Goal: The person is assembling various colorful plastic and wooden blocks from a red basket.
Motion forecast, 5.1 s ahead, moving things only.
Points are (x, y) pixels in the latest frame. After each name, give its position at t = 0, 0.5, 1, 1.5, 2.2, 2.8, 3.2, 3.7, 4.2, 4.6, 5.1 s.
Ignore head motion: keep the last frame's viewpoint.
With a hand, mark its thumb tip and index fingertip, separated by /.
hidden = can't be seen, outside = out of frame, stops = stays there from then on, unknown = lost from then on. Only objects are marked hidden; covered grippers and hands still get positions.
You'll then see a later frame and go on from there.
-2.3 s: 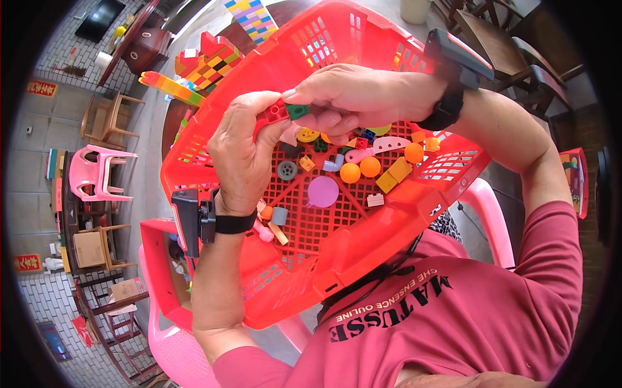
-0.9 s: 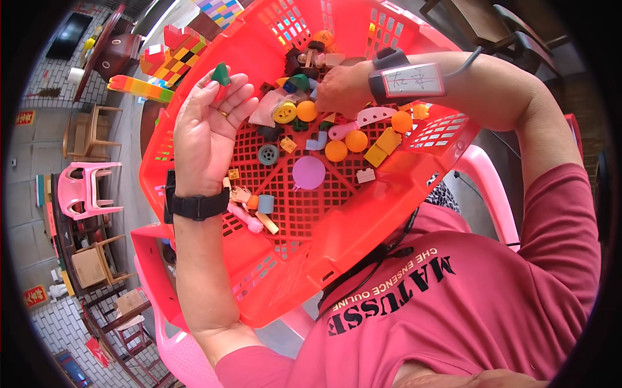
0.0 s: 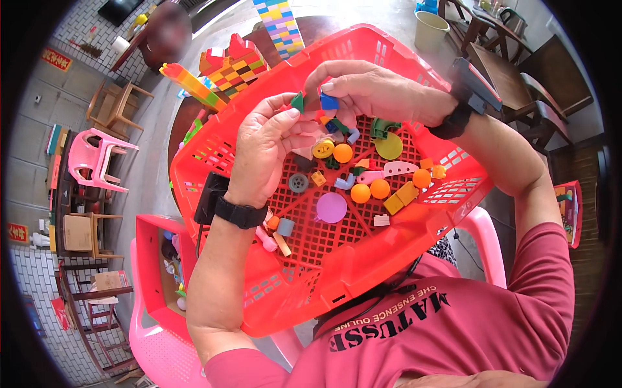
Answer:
red and green block piece: (296, 103) (296, 108) (295, 114) (289, 113) (298, 113) (303, 119) (308, 122) (308, 130) (314, 130) (315, 125) (316, 124)
blue and brown rounded block piece: (328, 101) (326, 105) (323, 90) (315, 108) (325, 103) (318, 109) (319, 103) (321, 101) (318, 113) (318, 108) (318, 108)
left hand: (291, 109)/(296, 96) (298, 116)/(297, 97) (303, 118)/(298, 102) (303, 115)/(300, 103) (308, 117)/(305, 103) (319, 125)/(311, 112) (322, 132)/(315, 116) (320, 140)/(315, 128) (328, 139)/(321, 126) (329, 133)/(318, 123) (326, 130)/(317, 124)
right hand: (327, 86)/(311, 95) (325, 93)/(317, 99) (330, 75)/(320, 82) (323, 94)/(315, 101) (323, 86)/(319, 97) (327, 110)/(315, 99) (326, 102)/(315, 92) (329, 104)/(312, 88) (327, 121)/(312, 106) (329, 117)/(321, 101) (326, 113)/(320, 101)

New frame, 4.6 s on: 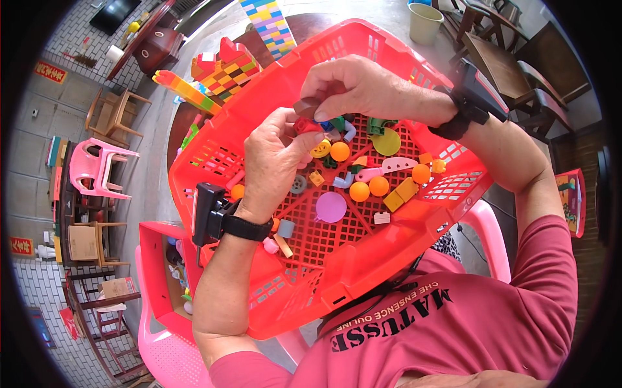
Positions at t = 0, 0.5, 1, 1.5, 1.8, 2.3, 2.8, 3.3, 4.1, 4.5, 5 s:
red and green block piece: (307, 126) (308, 125) (302, 125) (293, 128) (296, 133) (297, 140) (292, 126) (288, 112) (266, 115) (274, 121) (268, 119)
blue and brown rounded block piece: (309, 109) (310, 109) (306, 110) (304, 107) (306, 106) (311, 117) (310, 105) (308, 103) (263, 96) (265, 105) (262, 105)
left hand: (322, 133)/(311, 124) (318, 130)/(310, 125) (309, 131)/(298, 119) (296, 118)/(309, 120) (274, 108)/(316, 126) (279, 112)/(323, 135) (296, 113)/(310, 110) (297, 112)/(294, 102) (257, 110)/(259, 100) (266, 115)/(263, 91) (248, 109)/(262, 95)
right hand: (321, 117)/(312, 102) (317, 114)/(311, 101) (308, 110)/(304, 105) (309, 102)/(299, 91) (320, 122)/(306, 93) (325, 129)/(320, 101) (319, 120)/(327, 97) (314, 120)/(325, 104) (350, 130)/(352, 120) (366, 143)/(366, 136) (366, 145)/(366, 136)

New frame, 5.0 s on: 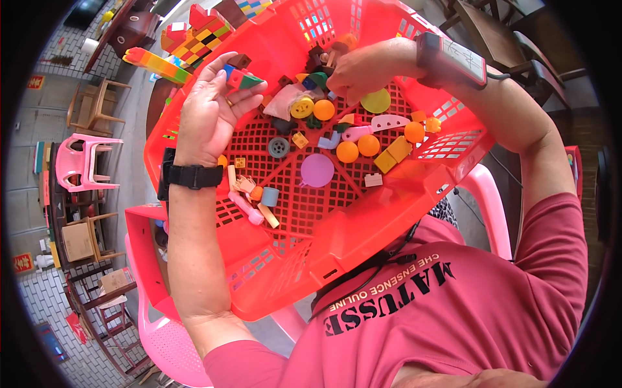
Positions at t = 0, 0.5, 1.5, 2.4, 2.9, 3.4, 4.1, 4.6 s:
red and green block piece: (242, 80) (243, 75) (260, 80) (279, 78) (279, 80) (277, 76) (282, 84) (287, 88)
blue and brown rounded block piece: (235, 65) (235, 57) (252, 59) (256, 63) (258, 64) (252, 62) (261, 65) (263, 72)
red, yellow and green block piece: hidden hidden (294, 35) (294, 53) (293, 57) (284, 56) (288, 57) (292, 60)
left hand: (220, 70)/(235, 55) (223, 64)/(231, 48) (236, 70)/(249, 47) (269, 76)/(258, 47) (268, 76)/(261, 48) (264, 72)/(258, 48) (259, 69)/(261, 52) (274, 76)/(267, 56)
right hand: (353, 103)/(353, 93) (351, 109)/(349, 98) (299, 42)/(281, 37) (294, 50)/(287, 46) (307, 71)/(283, 44) (290, 61)/(303, 61) (299, 67)/(290, 56) (304, 69)/(281, 53)

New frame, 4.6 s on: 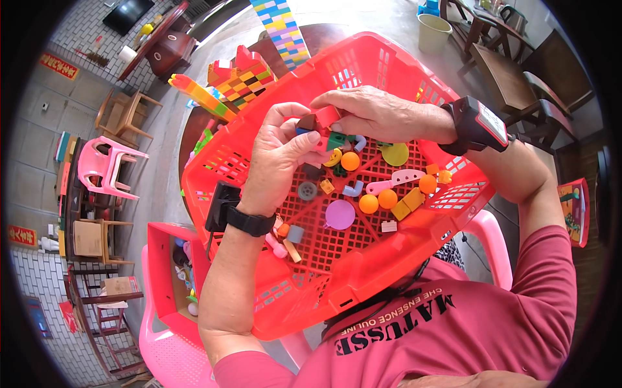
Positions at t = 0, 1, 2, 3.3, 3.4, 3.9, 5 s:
red and green block piece: (324, 142) (315, 128) (310, 128) (307, 126) (308, 126) (308, 127) (310, 138)
blue and brown rounded block piece: (305, 125) (294, 117) (295, 109) (296, 112) (296, 112) (297, 110) (293, 121)
red, yellow and green block piece: (328, 116) (333, 110) (330, 121) (327, 124) (327, 124) (337, 139) (337, 142)
left hand: (314, 130)/(309, 111) (302, 121)/(297, 104) (299, 120)/(299, 112) (318, 135)/(301, 109) (318, 135)/(300, 110) (317, 133)/(298, 107) (304, 134)/(314, 137)
right hand: (338, 126)/(319, 109) (335, 107)/(316, 97) (336, 119)/(325, 116) (335, 138)/(331, 116) (335, 139)/(331, 116) (333, 138)/(335, 123) (358, 133)/(335, 122)

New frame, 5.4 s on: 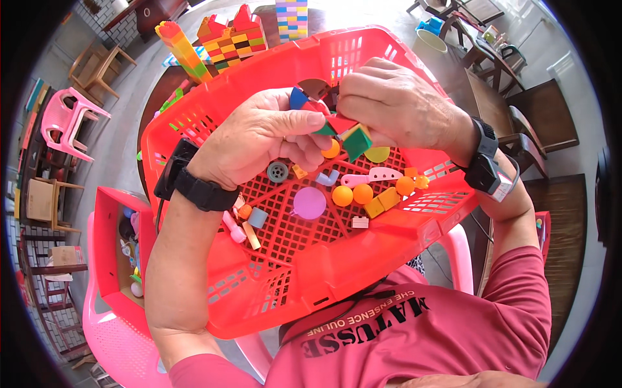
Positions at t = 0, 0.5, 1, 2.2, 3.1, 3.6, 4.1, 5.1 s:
red and green block piece: (321, 116) (321, 108) (310, 93) (316, 99) (313, 104) (316, 115) hidden hidden
blue and brown rounded block piece: (307, 92) (308, 90) (295, 81) (291, 86) (296, 88) (302, 97) hidden hidden
red, yellow and green block piece: (351, 135) (344, 130) (332, 99) (322, 79) (323, 91) (325, 98) hidden hidden
left hand: (316, 105)/(322, 114) (329, 111)/(328, 114) (321, 97)/(321, 89) (306, 90)/(322, 90) (312, 102)/(299, 83) (308, 109)/(304, 88) (292, 116)/(308, 82) (418, 186)/(433, 172)
right hand: (364, 131)/(346, 107) (345, 150)/(351, 113) (335, 115)/(346, 92) (337, 87)/(341, 80) (329, 95)/(315, 99) (325, 120)/(322, 114) (339, 108)/(338, 97) (337, 219)/(337, 215)

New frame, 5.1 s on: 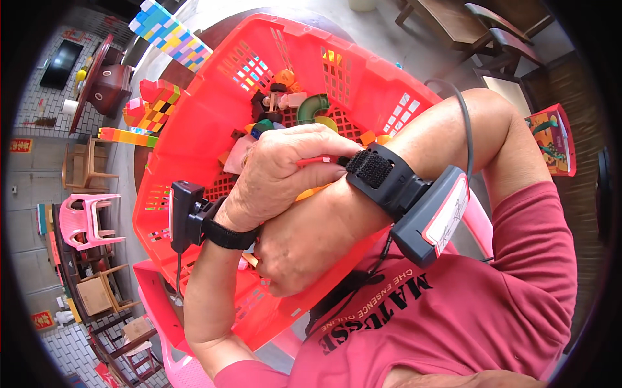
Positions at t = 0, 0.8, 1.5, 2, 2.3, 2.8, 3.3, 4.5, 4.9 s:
red and green block piece: hidden hidden hidden hidden hidden (231, 248) (209, 258) hidden (187, 147)
blue and brown rounded block piece: hidden hidden hidden hidden hidden (251, 242) (236, 261) hidden (198, 171)
red, yellow and green block piece: hidden hidden hidden hidden hidden hidden (211, 238) hidden (202, 130)
left hand: (343, 176)/(353, 152) (338, 121)/(348, 126) (383, 149)/(388, 155) (311, 157)/(350, 146) (278, 151)/(330, 129) (264, 152)/(313, 123) (309, 142)/(331, 119) (325, 124)/(337, 105) (254, 145)/(262, 139)
right hand: (291, 231)/(291, 227) (300, 229)/(294, 225) (305, 221)/(295, 217) (256, 227)/(242, 224) (259, 229)/(242, 226) (267, 221)/(247, 218) (233, 233)/(205, 227) unknown

